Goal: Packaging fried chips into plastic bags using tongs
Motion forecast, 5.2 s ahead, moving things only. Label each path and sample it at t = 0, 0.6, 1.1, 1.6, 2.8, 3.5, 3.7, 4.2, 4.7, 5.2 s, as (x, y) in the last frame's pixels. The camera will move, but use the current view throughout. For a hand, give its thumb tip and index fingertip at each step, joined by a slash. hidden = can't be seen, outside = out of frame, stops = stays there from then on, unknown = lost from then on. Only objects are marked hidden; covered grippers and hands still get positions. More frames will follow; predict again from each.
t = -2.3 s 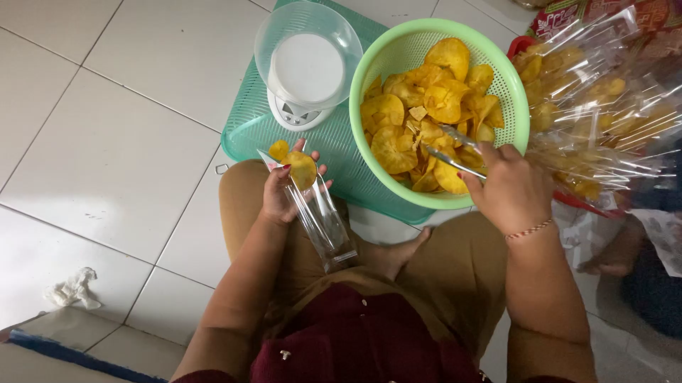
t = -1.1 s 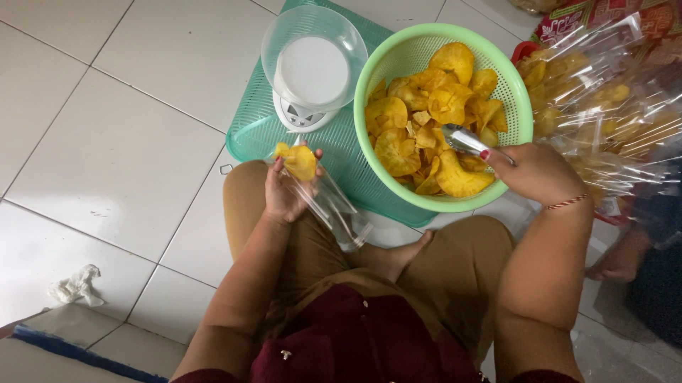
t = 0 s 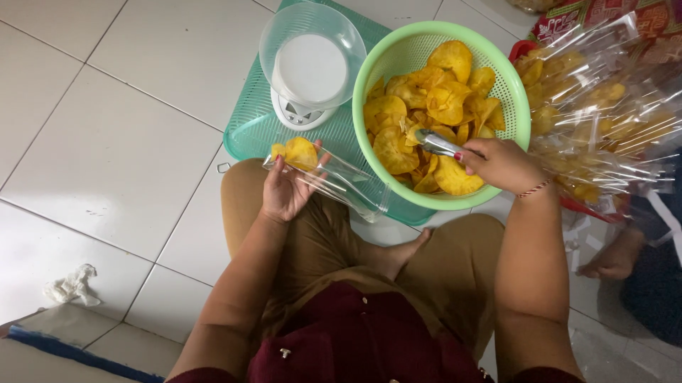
clear plastic bag with chips: (326, 178) (329, 172) (320, 173) (315, 175) (353, 184) (366, 189) stops
metal tongs: (452, 149) (447, 209) (408, 211) (400, 217) (467, 249) (440, 239) (431, 236) (426, 240) (440, 238) (429, 238)
small pale yellow chip: (412, 136) (398, 187) (360, 193) (354, 193) (423, 229) (399, 211) (393, 206) (392, 202) (383, 197) (377, 207)
left hand: (279, 154)/(311, 141) (283, 155)/(310, 140) (280, 158)/(308, 141) (276, 163)/(304, 143) (323, 166)/(344, 146) (340, 176)/(368, 157) (350, 177)/(370, 160) (341, 178)/(360, 169) (330, 173)/(353, 164) (346, 179)/(362, 165)
right hand: (463, 156)/(463, 166) (457, 224)/(456, 197) (410, 224)/(411, 202) (402, 232)/(404, 207) (482, 264)/(476, 240) (449, 253)/(446, 228) (435, 254)/(438, 230) (436, 265)/(439, 221) (451, 265)/(454, 238) (441, 257)/(440, 233)

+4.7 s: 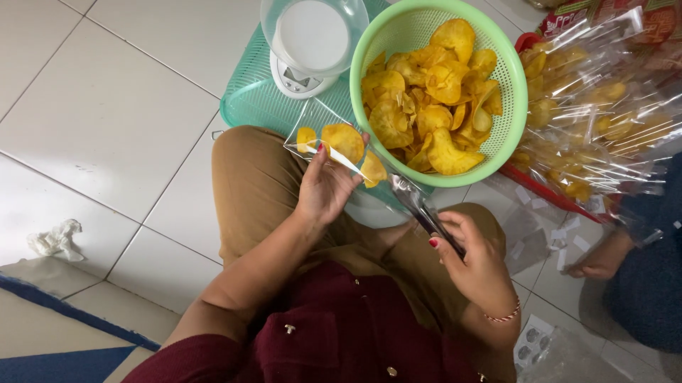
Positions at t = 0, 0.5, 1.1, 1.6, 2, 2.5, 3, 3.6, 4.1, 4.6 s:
clear plastic bag with chips: (354, 160) (360, 162) (364, 162) (362, 164) (363, 166) (362, 167) (365, 168) (373, 167) (372, 166) (358, 162)
metal tongs: (426, 215) (416, 215) (417, 214) (426, 219) (429, 216) (428, 216) (429, 221) (419, 213) (408, 210) (414, 214)
small pale yellow chip: (373, 169) (366, 180) (367, 178) (375, 182) (383, 186) (381, 181) (368, 186) (369, 181) (363, 176) hidden
left hand: (320, 137)/(344, 130) (337, 147)/(355, 135) (341, 148)/(353, 132) (341, 146)/(356, 138) (339, 146)/(358, 131) (337, 145)/(350, 137) (335, 144)/(346, 142) (342, 144)/(361, 133) (341, 146)/(369, 128) (328, 140)/(350, 121)
right hand: (435, 242)/(441, 216) (426, 234)/(427, 211) (429, 231)/(428, 211) (436, 234)/(436, 213) (444, 230)/(440, 212) (445, 230)/(441, 210) (451, 242)/(448, 220) (434, 233)/(436, 213) (426, 227)/(425, 213) (428, 237)/(432, 213)

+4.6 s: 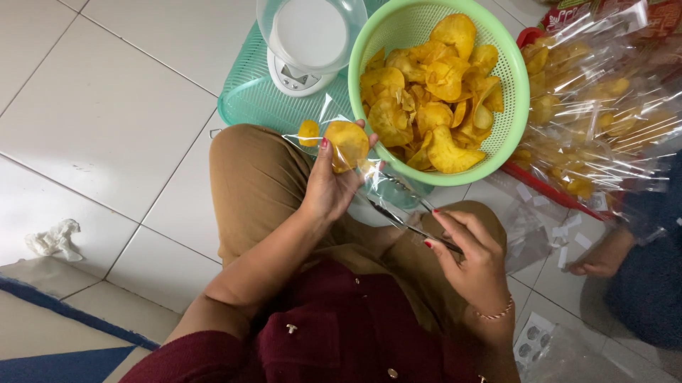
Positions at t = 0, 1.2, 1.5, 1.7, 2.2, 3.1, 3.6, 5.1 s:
clear plastic bag with chips: (357, 162) (319, 152) (324, 157) (327, 158) (324, 151) (316, 165) stops
metal tongs: (413, 214) (449, 177) (427, 165) (446, 173) (437, 174) (493, 145) (443, 100) (445, 119)
left hand: (326, 139)/(348, 120) (295, 135)/(307, 116) (308, 142)/(312, 122) (307, 142)/(315, 126) (325, 156)/(326, 126) (279, 128)/(297, 108) stops
right hand: (427, 237)/(432, 213) (406, 213)/(424, 184) (402, 188)/(434, 155) (409, 190)/(433, 159) (397, 194)/(420, 163) (508, 171)/(484, 155) (439, 119)/(455, 98) (439, 139)/(457, 119)

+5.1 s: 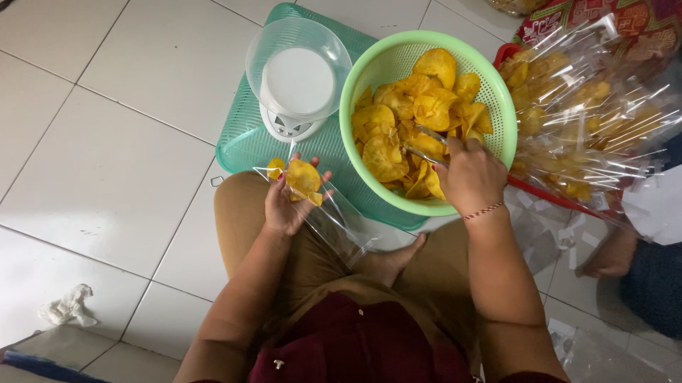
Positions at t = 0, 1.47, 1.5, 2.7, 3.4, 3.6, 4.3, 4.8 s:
metal tongs: (439, 149) (429, 147) (429, 147) (453, 115) (457, 126) (469, 147) (464, 143) (439, 128)
right hand: (437, 168)/(451, 148) (427, 167)/(442, 131) (426, 168)/(443, 130) (456, 123)/(446, 110) (458, 135)/(455, 125) (468, 154)/(464, 144) (469, 160)/(472, 137) (441, 145)/(449, 117)

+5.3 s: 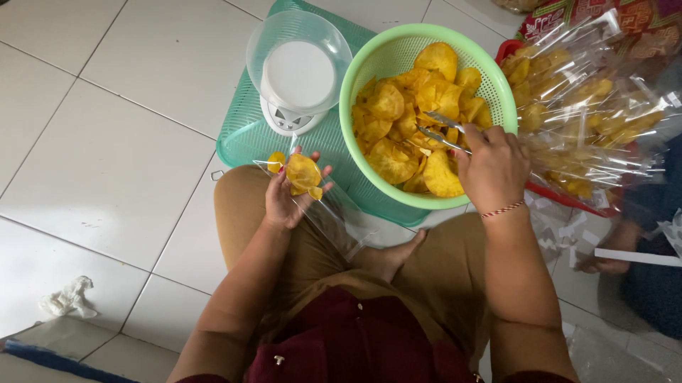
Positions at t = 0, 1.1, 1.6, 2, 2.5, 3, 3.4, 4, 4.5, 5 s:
clear plastic bag with chips: (313, 198) (313, 199) (316, 193) (315, 194) (313, 197) (314, 198) (311, 200) (344, 184) (377, 196) (365, 193)
metal tongs: (456, 135) (460, 152) (414, 291) (436, 214) (456, 145) (444, 137) (486, 163) (467, 242) (425, 244) (406, 235)
large oval yellow chip: hidden hidden hidden hidden hidden hidden (438, 132) (431, 207) (389, 209) (371, 204)
left hand: (282, 170)/(298, 147) (282, 171)/(298, 148) (285, 169)/(300, 149) (280, 168)/(298, 143) (281, 169)/(297, 146) (281, 170)/(297, 147) (272, 168)/(290, 146) (296, 160)/(302, 140) (343, 179)/(341, 147) (362, 193)/(343, 161)
right hand: (459, 154)/(466, 128) (465, 174)/(483, 143) (474, 298)/(367, 292) unknown

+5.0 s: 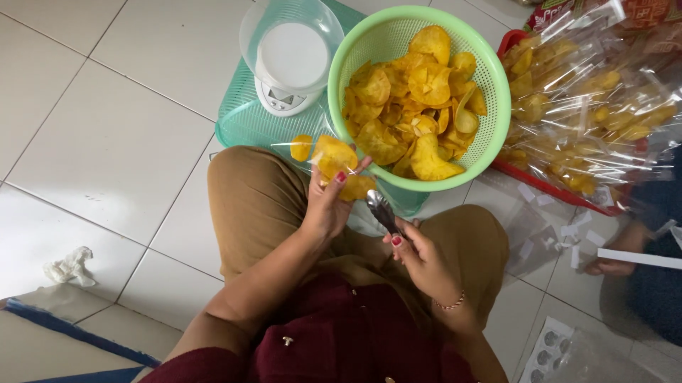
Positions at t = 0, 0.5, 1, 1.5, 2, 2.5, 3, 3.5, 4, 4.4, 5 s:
clear plastic bag with chips: (346, 173) (324, 176) (292, 131) (312, 92) (286, 77) stops
metal tongs: (388, 219) (391, 226) (391, 229) (402, 224) (398, 208) (410, 203) (440, 165) (445, 130) (431, 135) (385, 124) (315, 143)
large oval yellow chip: (356, 187) (338, 185) (308, 144) (312, 83) (287, 75) stops
tiny chip fragment: hidden hidden hidden hidden hidden hidden hidden hidden hidden (348, 115) (276, 135)
left hand: (343, 174)/(328, 143) (324, 164)/(313, 146) (294, 113)/(293, 104) (310, 60)/(278, 45) (280, 65)/(258, 30) unknown
right hand: (398, 238)/(390, 220) (398, 242)/(395, 222) (400, 247)/(392, 225) (411, 244)/(402, 222) (410, 229)/(401, 212) (413, 214)/(402, 219) (442, 185)/(445, 156) (456, 144)/(457, 122) (437, 154)/(449, 135) (400, 139)/(396, 115) (329, 154)/(322, 135)

